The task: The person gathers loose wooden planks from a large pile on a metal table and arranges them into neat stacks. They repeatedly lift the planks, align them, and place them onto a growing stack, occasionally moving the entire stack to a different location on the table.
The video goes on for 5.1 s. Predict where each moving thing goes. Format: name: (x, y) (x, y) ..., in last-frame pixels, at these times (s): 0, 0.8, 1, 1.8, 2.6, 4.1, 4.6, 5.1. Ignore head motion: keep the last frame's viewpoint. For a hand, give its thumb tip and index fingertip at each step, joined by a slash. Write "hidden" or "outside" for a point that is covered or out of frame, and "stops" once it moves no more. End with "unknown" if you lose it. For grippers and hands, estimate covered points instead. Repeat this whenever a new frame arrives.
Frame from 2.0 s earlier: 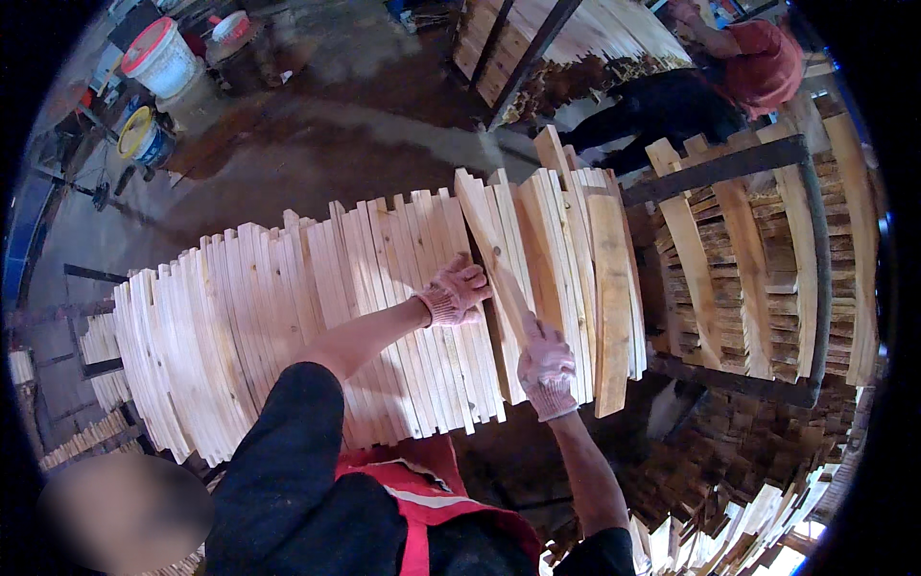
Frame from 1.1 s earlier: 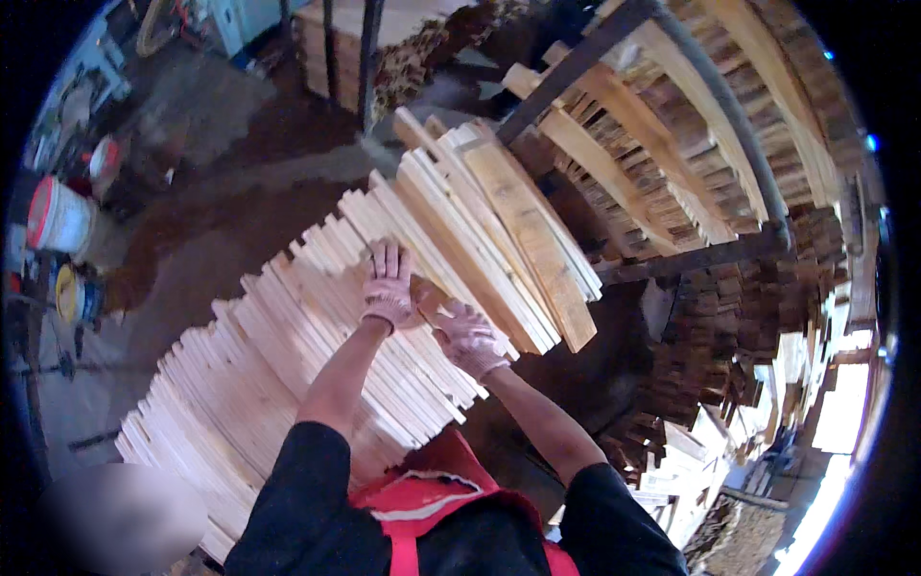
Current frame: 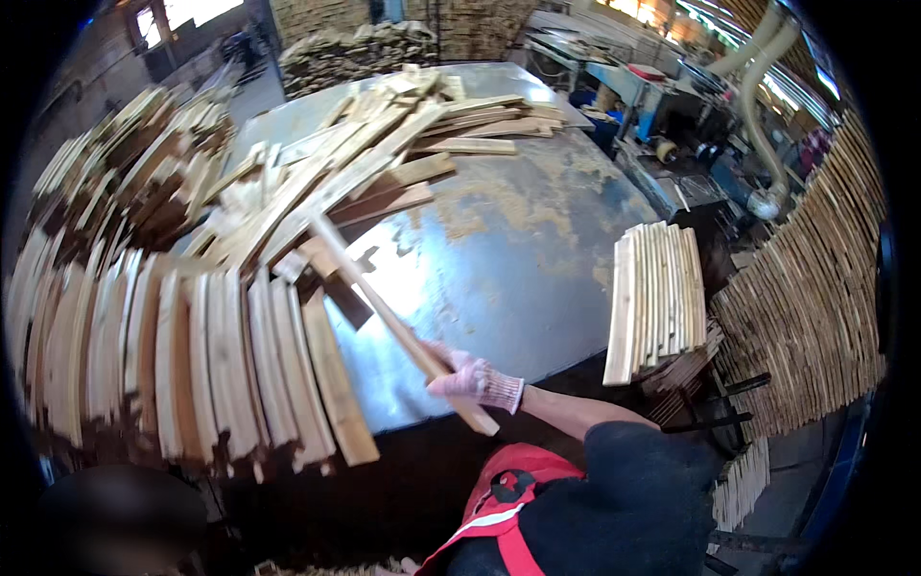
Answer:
pale wooden plank: (400, 328) (622, 286) (643, 304) (609, 244) (634, 282) (620, 286) (609, 261) (643, 315)
wide pale wooden plank: hidden (368, 196) (368, 196) (387, 208) (545, 285) stops
bundle of wooden planks: hidden hidden hidden hidden (341, 205) (469, 267) (469, 267) (476, 260)
left hand: (386, 535)/(357, 533) (399, 293)/(390, 285) (361, 261)/(348, 254) (288, 241)/(283, 210) (313, 208)/(312, 179) (463, 300)/(464, 306) (462, 300)/(469, 312) (476, 287)/(478, 297)
right hand: (449, 390)/(442, 344) (616, 323)/(633, 309) (655, 344)/(659, 343) (399, 206)/(398, 197) (632, 329)/(654, 331) (629, 319)/(622, 317) (615, 289)/(602, 285) (652, 341)/(667, 331)

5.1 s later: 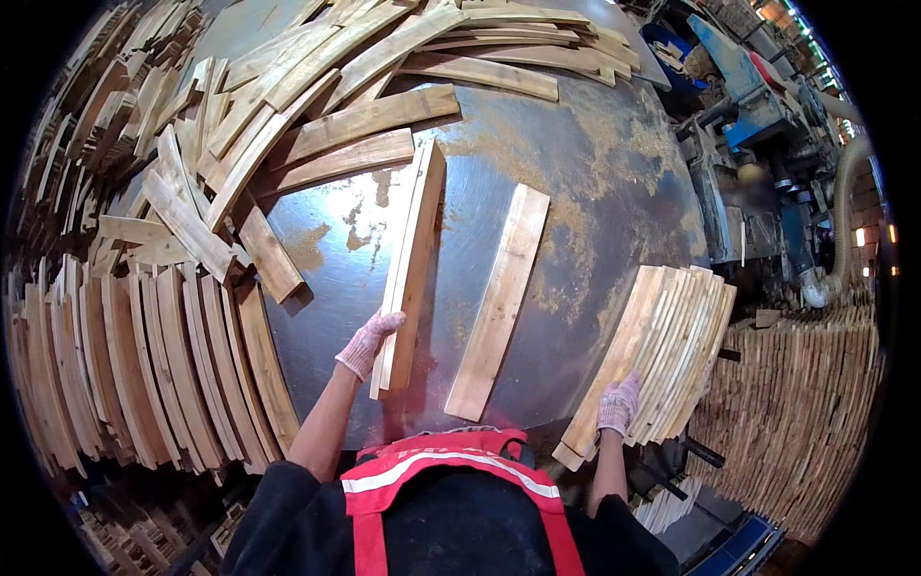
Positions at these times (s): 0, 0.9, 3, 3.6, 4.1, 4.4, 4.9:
pale wooden plank: (614, 363) (618, 341) stops
wide pale wooden plank: (499, 300) (430, 284) hidden hidden hidden hidden hidden
bundle of wooden planks: (410, 266) (401, 292) (305, 259) stops
brown wooden plank: (338, 161) (338, 161) (338, 161) (390, 103) (382, 245) (482, 205) (504, 254)
light wooden plank: (367, 122) (367, 122) (395, 268) (426, 283) (426, 283) (426, 283) (434, 273)
orange-tinted wooden plank: (266, 252) (266, 252) (258, 233) (249, 258) (367, 275) (466, 224) (493, 267)
knotty pale wooden plank: (187, 223) (187, 223) (187, 223) (187, 223) (187, 223) (173, 226) (216, 229)
left hand: (402, 319)/(409, 313) (434, 375)/(423, 328) (309, 262)/(262, 258) (266, 315)/(291, 274) (407, 343)/(390, 305) (217, 223)/(176, 234) (210, 216)/(211, 237)
right hand: (615, 383)/(636, 374) (425, 313)/(441, 287) (432, 227)/(440, 206) (410, 136)/(419, 106) (381, 265)/(378, 273) (490, 258)/(489, 250) (500, 303)/(498, 304)

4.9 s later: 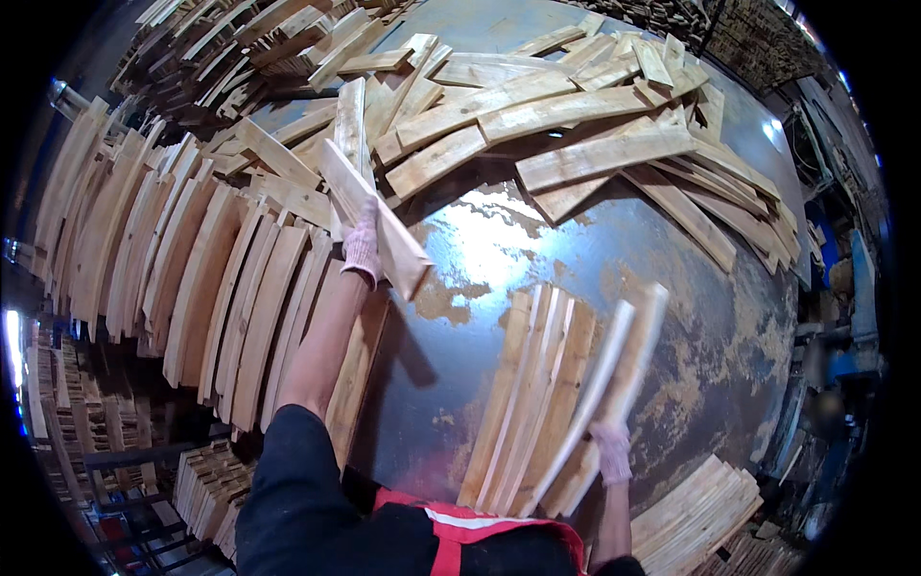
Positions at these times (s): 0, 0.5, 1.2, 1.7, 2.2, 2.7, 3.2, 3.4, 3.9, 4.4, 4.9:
bundle of wooden planks: (525, 400) (518, 468) (528, 416) (542, 422) (556, 415) stops
brown wooden plank: (622, 396) (572, 384) (563, 374) (562, 394) (574, 390) hidden hidden hidden hidden hidden hidden
orange-tinted wooden plank: (607, 403) (555, 369) (543, 379) (546, 400) (563, 394) hidden hidden hidden hidden hidden hidden
knotty pale wooden plank: (376, 219) (480, 314) (591, 370) (586, 383) (653, 454) (683, 487) stops
pinkish wooden plank: hidden hidden hidden hidden hidden hidden hidden hidden hidden (634, 243) (646, 375)
bunch of tan wooden planks: hidden hidden hidden hidden hidden hidden (582, 142) (581, 148) (580, 145) (665, 289) (641, 410)
left hand: (376, 202)/(361, 217) (477, 315)/(474, 320) (496, 394)/(465, 379) (523, 416)/(508, 385) (499, 323)/(476, 277) (489, 150)/(487, 116) (538, 176)/(523, 142) (540, 179)/(526, 152) (538, 163)/(528, 169) (608, 295)/(585, 277) (571, 437)/(582, 433)
right hand: (593, 435)/(589, 433) (569, 401)/(601, 374) (559, 450)/(597, 423) (541, 452)/(565, 431) (609, 517)/(618, 508) (630, 544)/(653, 549) (647, 352)/(668, 338) (618, 237)/(622, 239) (563, 166)/(581, 175) (669, 340)/(645, 327) (615, 452)/(627, 453)

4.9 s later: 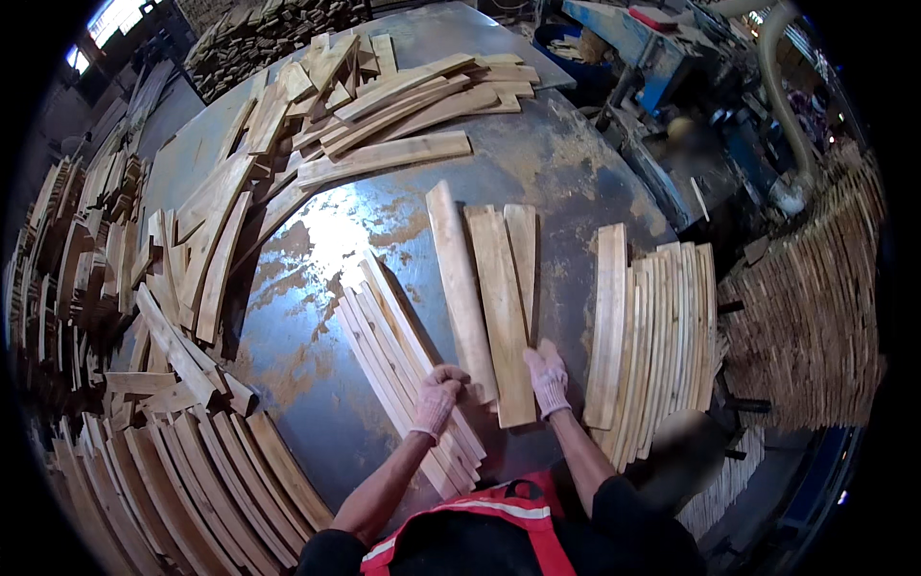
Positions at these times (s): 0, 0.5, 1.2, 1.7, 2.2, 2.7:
bundle of wooden planks: (403, 367) (403, 367) (403, 367) (403, 367) (403, 367) (427, 395)
pinkish wooden plank: (460, 288) (465, 291) (448, 310) (342, 404) (353, 384) (323, 373)
bunch of tan wooden planks: (504, 310) (510, 314) (536, 313) (469, 316) (446, 316) (460, 372)
left hand: (455, 383)/(461, 372) (468, 364)/(467, 350) (432, 345)/(441, 340) (358, 447)/(357, 437) (381, 452)/(381, 446) (337, 455)/(336, 441)
right hand: (516, 356)/(535, 344) (497, 344)/(541, 315) (547, 333)/(568, 321) (468, 342)/(496, 330) (446, 348)/(462, 321) (451, 408)/(454, 373)

